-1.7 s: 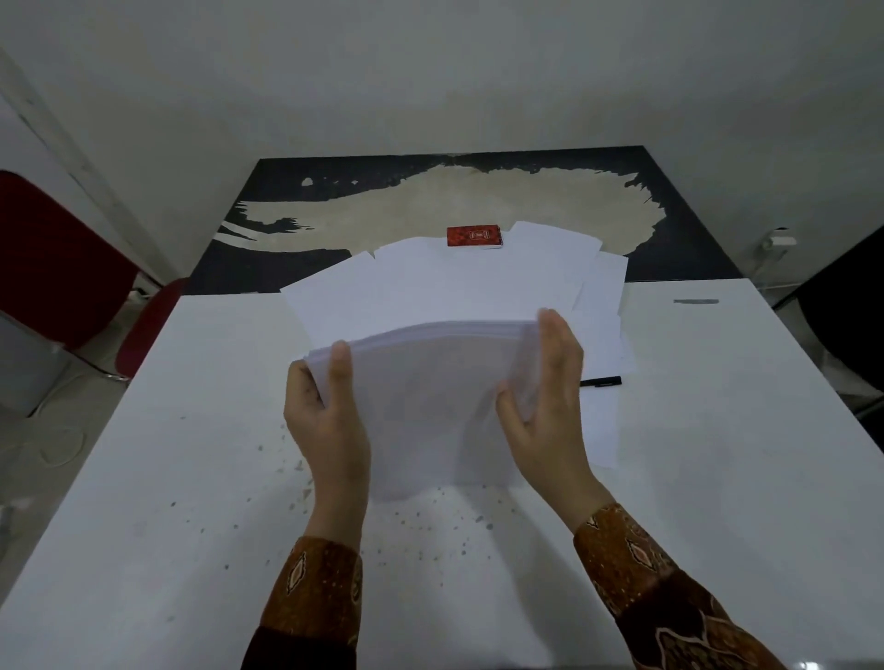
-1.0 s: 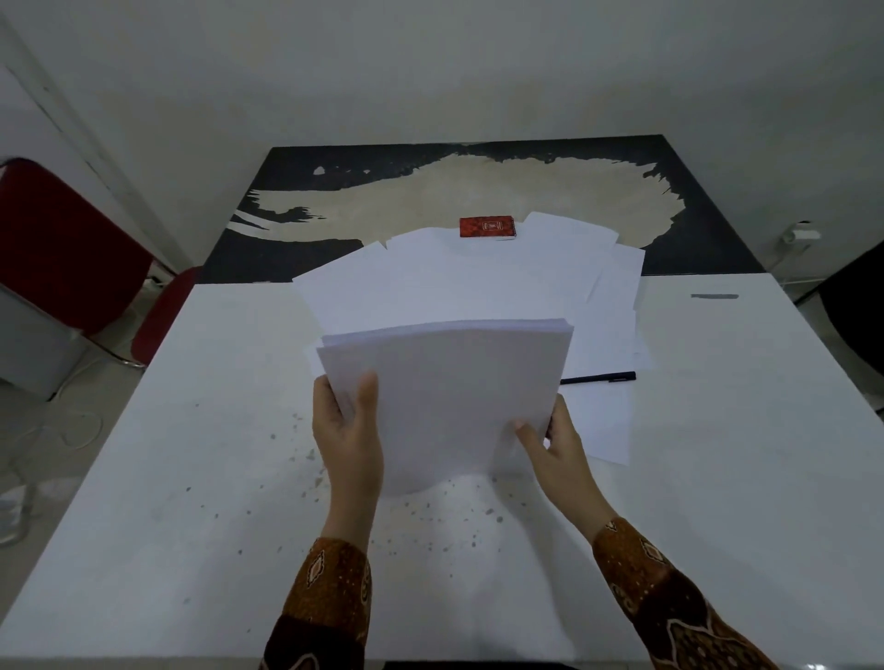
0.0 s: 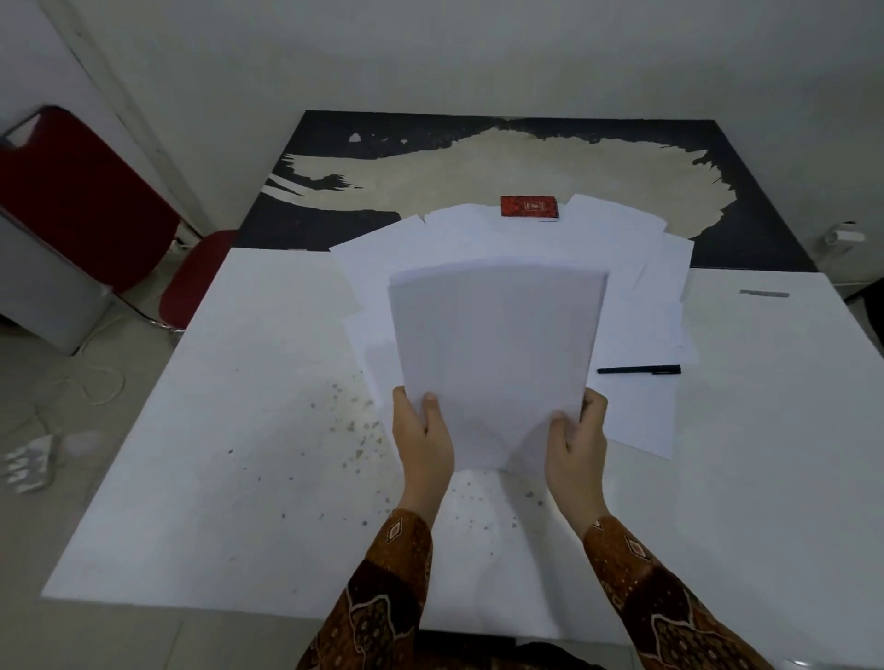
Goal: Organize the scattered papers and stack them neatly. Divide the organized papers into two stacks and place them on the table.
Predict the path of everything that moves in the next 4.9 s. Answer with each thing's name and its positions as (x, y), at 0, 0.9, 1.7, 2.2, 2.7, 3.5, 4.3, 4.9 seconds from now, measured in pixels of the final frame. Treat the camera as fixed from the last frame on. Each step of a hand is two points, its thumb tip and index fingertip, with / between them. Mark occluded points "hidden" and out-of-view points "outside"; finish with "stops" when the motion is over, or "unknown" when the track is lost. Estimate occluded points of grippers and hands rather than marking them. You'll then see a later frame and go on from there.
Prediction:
squared stack of white paper: (497, 366) (233, 460) (224, 446) stops
loose bundle of white paper: hidden (400, 375) (408, 365) (419, 364) (422, 352) (398, 312) (431, 364) (454, 357)
white paper sheet: (628, 403) (628, 403) (628, 403) (628, 403) (628, 403) (628, 403) (628, 403) (607, 384)
left hand: (432, 391)/(432, 384) (166, 447)/(155, 420) (321, 404)/(322, 374) (370, 386)/(362, 381) (383, 362)/(386, 388) (361, 315)/(352, 309) (373, 379)/(373, 370) (406, 359)/(407, 352)
right hand: (559, 411)/(565, 392) (271, 468)/(302, 429) (383, 413)/(419, 339) (395, 445)/(404, 372) (397, 413)/(396, 384) (454, 374)/(459, 355) (473, 362)/(477, 371) (582, 350)/(585, 350)

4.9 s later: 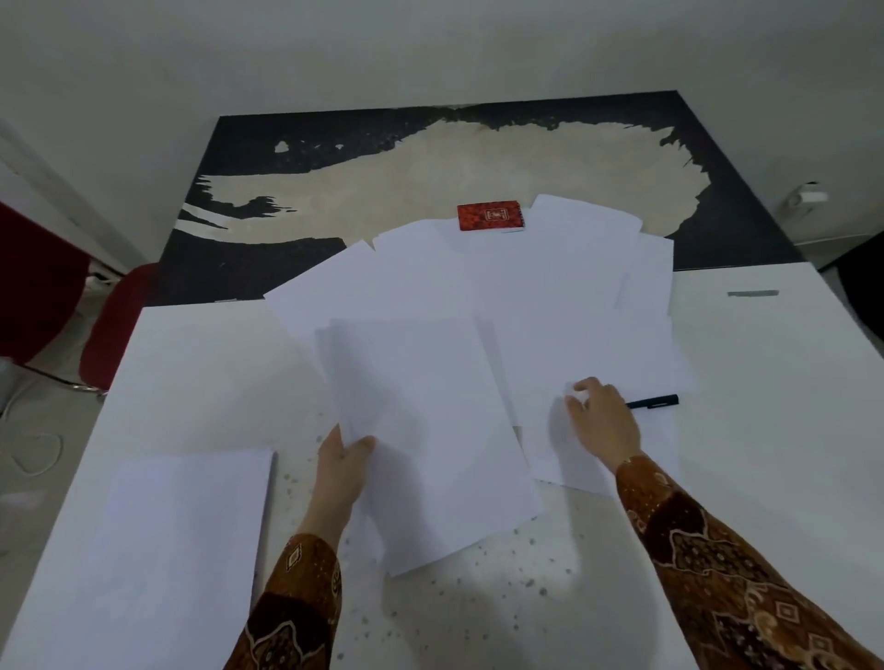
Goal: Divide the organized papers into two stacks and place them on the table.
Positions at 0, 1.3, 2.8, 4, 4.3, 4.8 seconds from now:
loose bundle of white paper: (425, 435) (433, 449) (465, 443) (466, 450) (469, 460) (478, 447)
white paper sheet: hidden hidden (613, 361) (638, 301) (570, 332) (478, 429)
left hand: (369, 438)/(370, 424) (367, 444)/(371, 427) (414, 413)/(399, 440) (404, 434)/(398, 424) (401, 437)/(403, 428) (391, 419)/(408, 427)
right hand: (571, 395)/(573, 391) (551, 412)/(557, 388) (570, 366)/(629, 331) (657, 345)/(655, 358) (613, 374)/(607, 371) (522, 426)/(531, 423)

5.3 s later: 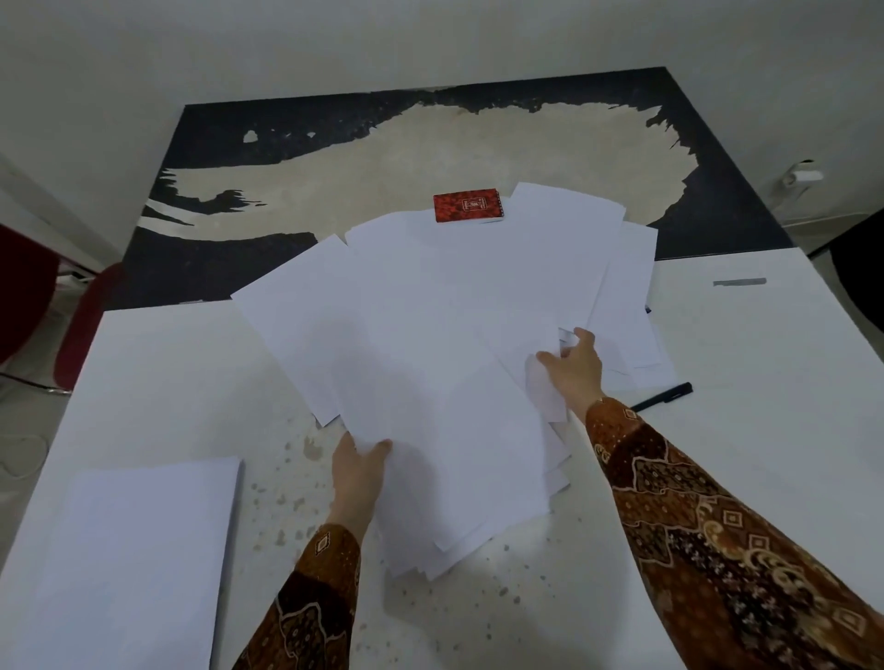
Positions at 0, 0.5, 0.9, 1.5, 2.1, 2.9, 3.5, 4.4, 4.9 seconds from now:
loose bundle of white paper: (449, 456) (447, 456) (443, 469) (443, 441) (445, 445) (446, 432) (491, 377) (510, 394) (500, 383)
white paper sheet: (532, 338) (577, 279) (527, 361) hidden hidden hidden hidden hidden hidden
white paper sheet: hidden hidden hidden hidden (481, 299) (452, 425) hidden hidden hidden
white paper sheet: hidden hidden hidden (319, 326) (319, 326) (319, 326) (319, 326) (441, 327) hidden
left hand: (384, 440)/(373, 427) (375, 452)/(372, 436) (374, 452)/(377, 437) (381, 419)/(348, 407) (378, 428)/(357, 415) (375, 410)/(360, 401) (417, 357)/(428, 354) (484, 410)/(489, 382) (391, 359)/(368, 353)
right hand: (539, 350)/(573, 332) (611, 320)/(615, 313) (563, 385)/(563, 375) (557, 330)/(570, 315) (533, 304)/(535, 306) (505, 397)/(504, 402) (538, 351)/(532, 336) (561, 339)/(561, 337) (543, 362)/(547, 347)

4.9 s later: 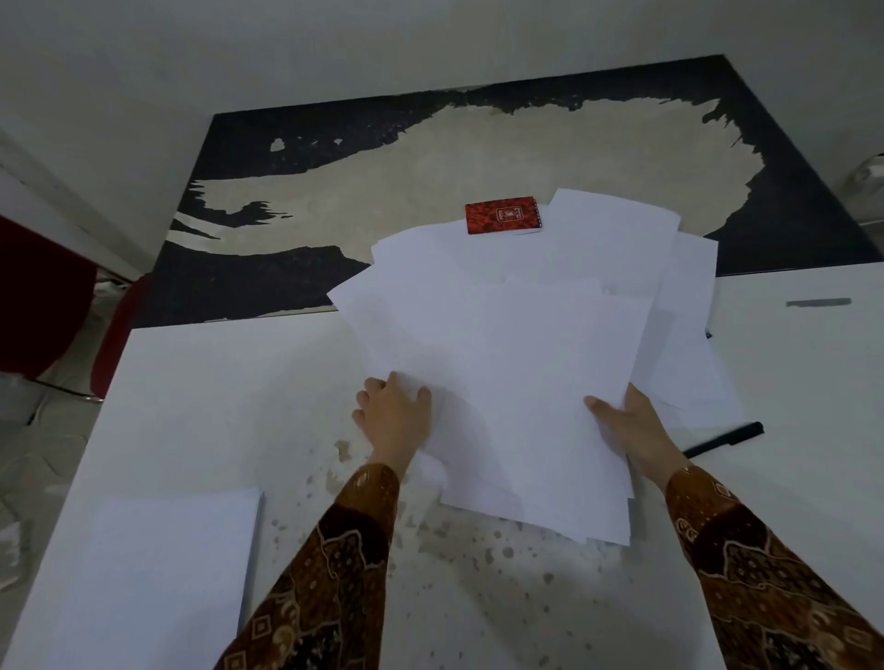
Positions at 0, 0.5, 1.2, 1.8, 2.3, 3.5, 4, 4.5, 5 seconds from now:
white paper sheet: (421, 352) (421, 340) (433, 257) (503, 391) hidden hidden hidden hidden hidden
white paper sheet: hidden hidden hidden hidden (430, 319) (435, 273) (525, 359) hidden hidden
white paper sheet: hidden hidden hidden hidden hidden hidden (398, 314) (412, 323) (415, 320)
left hand: (419, 387)/(395, 378) (449, 365)/(412, 365) (420, 287)/(430, 295) (433, 446)/(425, 426) (431, 370)/(386, 357) (430, 280)/(395, 260) (464, 397)/(435, 366) (426, 382)/(389, 363) (437, 371)/(379, 352)
right hand: (588, 394)/(592, 375) (588, 392)/(593, 375) (588, 394)/(592, 376) (597, 370)/(591, 369) (582, 395)/(588, 374) (591, 398)/(590, 377) (620, 367)/(587, 376) (582, 396)/(590, 377) (583, 393)/(591, 374)

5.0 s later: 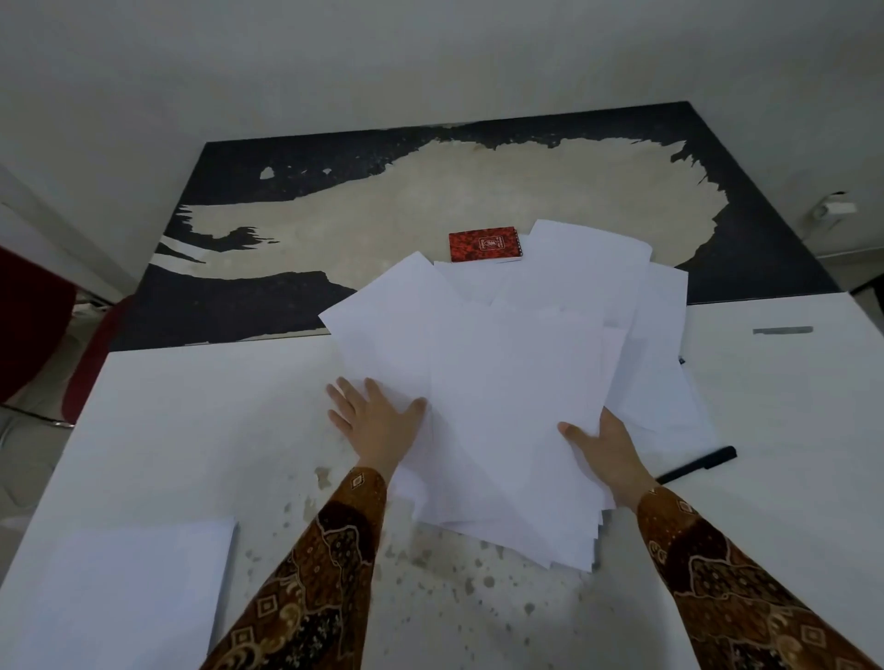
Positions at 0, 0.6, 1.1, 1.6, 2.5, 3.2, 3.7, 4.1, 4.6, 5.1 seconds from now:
loose bundle of white paper: (518, 435) (518, 435) (517, 442) (516, 435) (522, 435) (501, 486) (496, 490) (498, 487) stops
white paper sheet: (398, 345) (403, 321) (438, 335) (512, 416) hidden hidden hidden hidden hidden hidden
white paper sheet: hidden hidden hidden (419, 337) (416, 342) (491, 463) hidden hidden hidden hidden
white paper sheet: hidden hidden hidden (363, 367) (363, 367) (363, 367) (373, 405) (377, 395) (381, 388) (378, 317)
left hand: (419, 396)/(362, 377) (402, 379)/(367, 368) (412, 295)/(415, 275) (429, 415)/(414, 404) (395, 338)/(397, 346) (401, 493)/(404, 470) (375, 459)/(354, 444) (405, 451)/(358, 442) (388, 429)/(371, 429) (382, 333)/(385, 361)
right hand: (562, 418)/(570, 399) (563, 419)/(568, 401) (569, 422)/(564, 412) (556, 418)/(563, 401) (562, 421)/(568, 400) (568, 442)/(553, 445) (553, 474)/(557, 453) stops

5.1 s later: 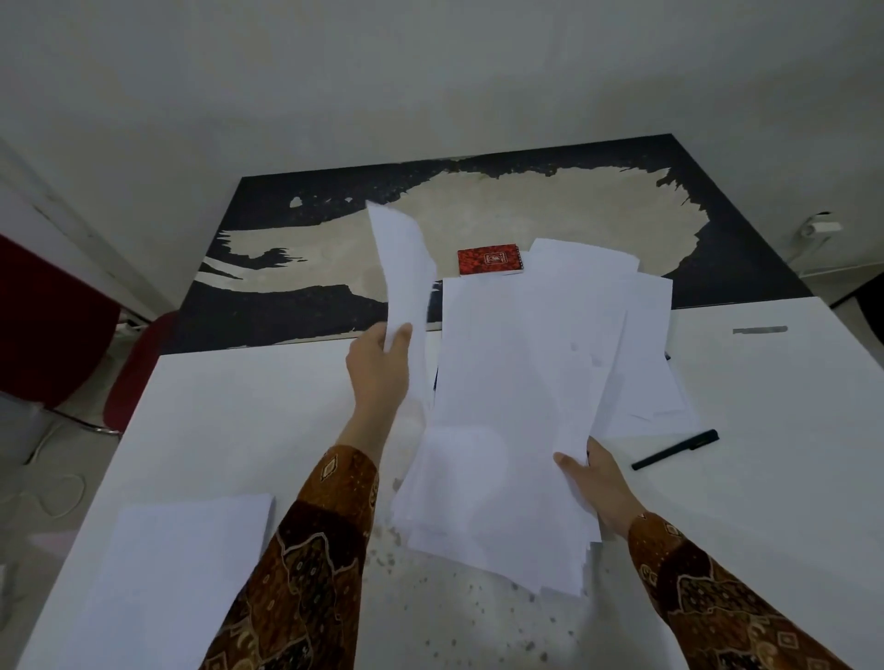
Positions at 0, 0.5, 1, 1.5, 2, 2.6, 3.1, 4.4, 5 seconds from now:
loose bundle of white paper: (504, 463) (501, 467) (505, 460) (489, 402) (495, 410) (504, 452) (500, 453) (491, 470) (490, 477)
white paper sheet: (406, 297) (494, 424) hidden hidden hidden hidden hidden hidden hidden
left hand: (404, 323)/(407, 345) (419, 442)/(417, 428) (436, 469)/(413, 445) (438, 439)/(432, 419) (415, 440)/(410, 413) (418, 407)/(386, 376) (407, 439)/(403, 424) (367, 376)/(372, 389) (325, 391)/(369, 389)
right hand: (557, 452)/(555, 436) (577, 439)/(561, 443) (556, 454)/(553, 424) (550, 424)/(527, 383) (577, 439)/(570, 413) (583, 441)/(613, 388) (585, 476)/(596, 422) (548, 435)/(609, 354) (576, 455)/(594, 411)

